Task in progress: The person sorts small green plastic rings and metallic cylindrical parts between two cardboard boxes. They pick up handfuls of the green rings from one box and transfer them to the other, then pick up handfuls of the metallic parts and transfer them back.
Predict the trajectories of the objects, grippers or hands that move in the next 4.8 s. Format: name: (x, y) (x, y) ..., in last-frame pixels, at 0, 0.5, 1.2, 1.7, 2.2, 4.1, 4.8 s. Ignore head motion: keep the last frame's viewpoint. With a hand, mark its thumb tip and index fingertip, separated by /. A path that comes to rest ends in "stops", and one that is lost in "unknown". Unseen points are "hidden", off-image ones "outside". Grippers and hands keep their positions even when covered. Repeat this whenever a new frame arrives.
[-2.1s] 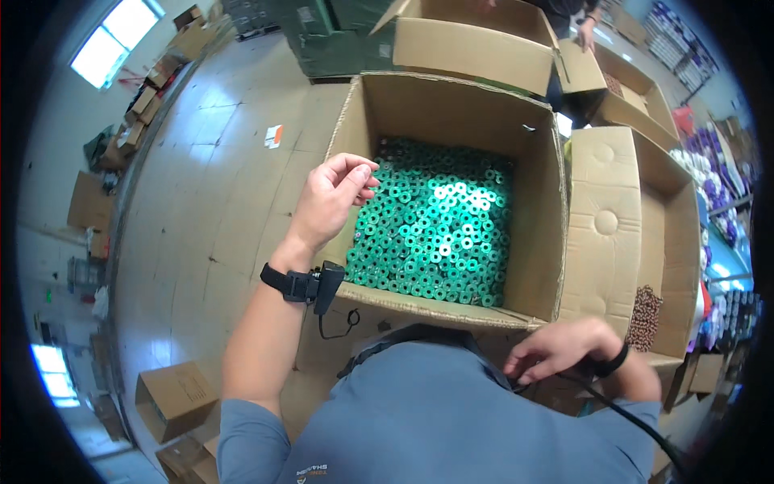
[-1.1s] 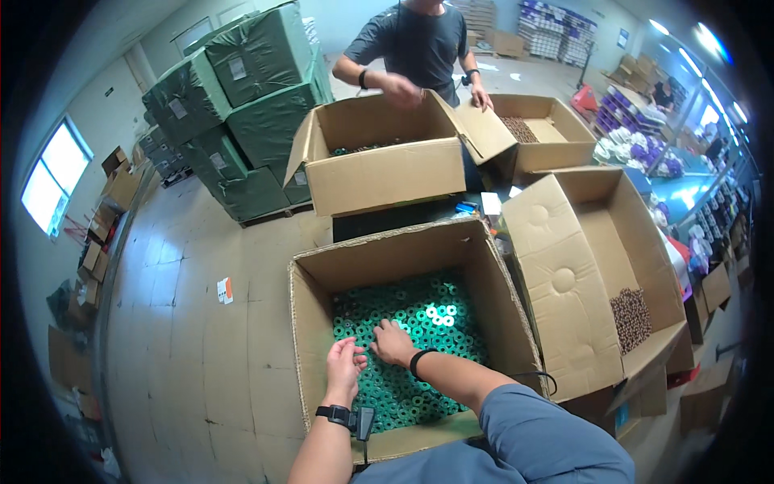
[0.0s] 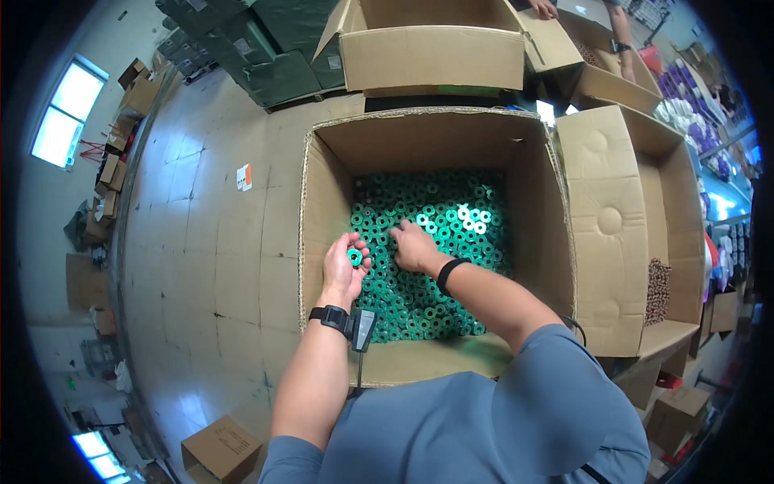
left hand: (346, 235)/(356, 238) (356, 236)/(364, 238) (340, 239)/(358, 230) (350, 238)/(361, 214) (349, 236)/(358, 213) (340, 234)/(356, 205) (344, 223)/(365, 201)
right hand: (400, 252)/(395, 238) (394, 236)/(398, 225) (383, 244)/(373, 225) (390, 227)/(392, 223) (354, 207)/(358, 207) (399, 246)/(391, 232) (380, 187)/(386, 177)

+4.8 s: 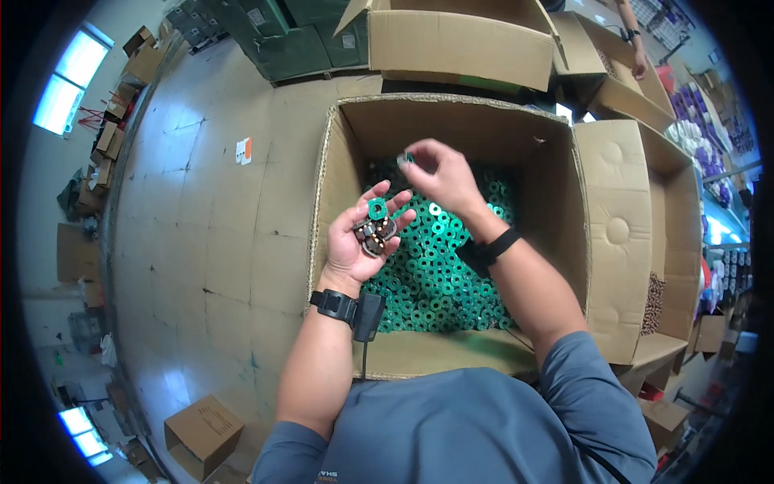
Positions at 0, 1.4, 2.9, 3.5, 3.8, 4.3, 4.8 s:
handful of green-ringed metal parts: (374, 230) (378, 230) (410, 233) (524, 362) (592, 391) (625, 357) (623, 364)
green-ringed metal part: hidden (381, 185) (563, 303) (607, 440) (647, 418) (630, 365) (677, 302)
left hand: (364, 203)/(386, 182) (348, 189)/(383, 186) (389, 201)/(424, 195) (519, 341)/(560, 330) (592, 384)/(618, 369) (630, 333)/(644, 333) (618, 370)/(628, 350)
right hand: (403, 170)/(409, 160) (388, 193)/(394, 173) (547, 315)/(552, 282) (608, 441)/(613, 431) (645, 423)/(648, 410) (626, 373)/(628, 363) (676, 314)/(670, 305)

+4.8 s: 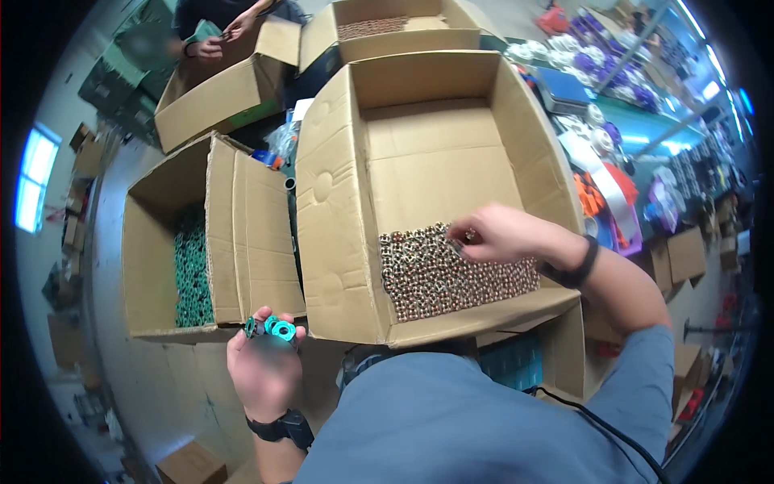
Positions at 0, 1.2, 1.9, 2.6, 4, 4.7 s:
handful of green-ringed metal parts: (271, 330) (372, 296) (325, 312) (320, 314) (331, 310) (361, 280)
left hand: (247, 333)/(271, 313) (354, 262)/(384, 267) (332, 308)/(326, 282) (323, 311)/(319, 287) (334, 311)/(329, 291) (370, 270)/(372, 258)
right hand: (469, 256)/(455, 245) (380, 285)/(363, 261) (401, 226)/(401, 215) (403, 225)/(396, 220) (395, 240)/(398, 225) (377, 281)/(364, 258)

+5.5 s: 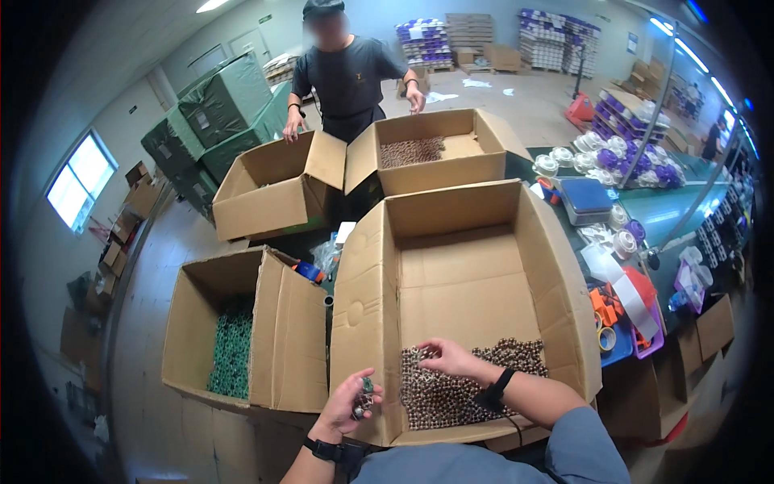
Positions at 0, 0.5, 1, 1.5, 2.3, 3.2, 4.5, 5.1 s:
handful of green-ringed metal parts: (363, 397) (327, 412) (340, 414) (370, 396) (347, 413) (334, 407) (352, 401) (366, 399)
left hand: (360, 379)/(369, 370) (318, 395)/(331, 388) (335, 399)/(346, 395) (381, 391)/(384, 390) (346, 398)/(355, 392) (331, 391)/(341, 385) (344, 387)/(355, 379) (364, 394)/(370, 386)
right hand: (420, 362)/(419, 347) (436, 345)/(436, 338) (425, 343)/(420, 337) (390, 400)/(373, 385) (440, 349)/(435, 344) (442, 342)/(441, 335) (453, 334)/(453, 327) (452, 336)/(450, 330)

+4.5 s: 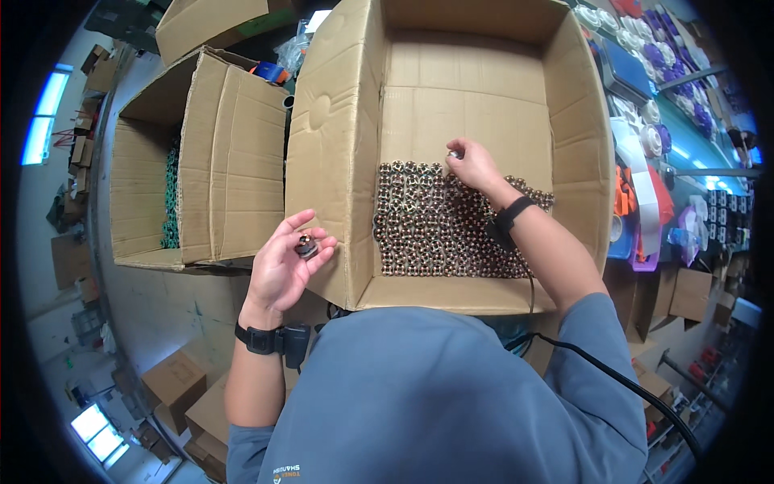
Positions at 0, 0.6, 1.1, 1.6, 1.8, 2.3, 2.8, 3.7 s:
handful of green-ringed metal parts: (306, 247) (324, 244) (368, 232) (477, 153) hidden hidden hidden hidden
left hand: (294, 226)/(311, 212) (321, 238)/(332, 223) (362, 217)/(362, 192) (379, 206)/(377, 192) (380, 212)/(377, 195) stops
right hand: (449, 156)/(450, 147) (447, 159)/(445, 149) (372, 244)/(356, 221) (460, 160)/(473, 152) (460, 170)/(475, 162) (471, 165)/(463, 161) (493, 156)/(487, 146) (550, 181)/(548, 179)

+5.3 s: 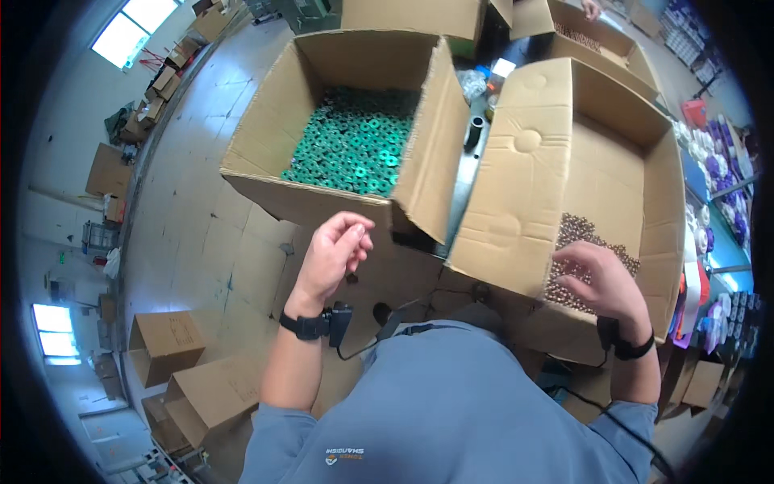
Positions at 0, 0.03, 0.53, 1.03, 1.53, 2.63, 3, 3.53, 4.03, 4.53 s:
left hand: (361, 223)/(370, 224) (347, 230)/(356, 231) (227, 244)/(233, 238) (234, 111)/(246, 105) (288, 114)/(296, 114) (294, 119)/(301, 120) stops
right hand: (567, 281)/(563, 260) (550, 283)/(545, 262) (375, 268)/(373, 248) (310, 69)/(315, 65) (355, 113)/(353, 96) (359, 116)/(355, 106) (348, 111)/(345, 104) (344, 115)/(347, 104) (325, 103)/(328, 96) (343, 110)/(345, 111)

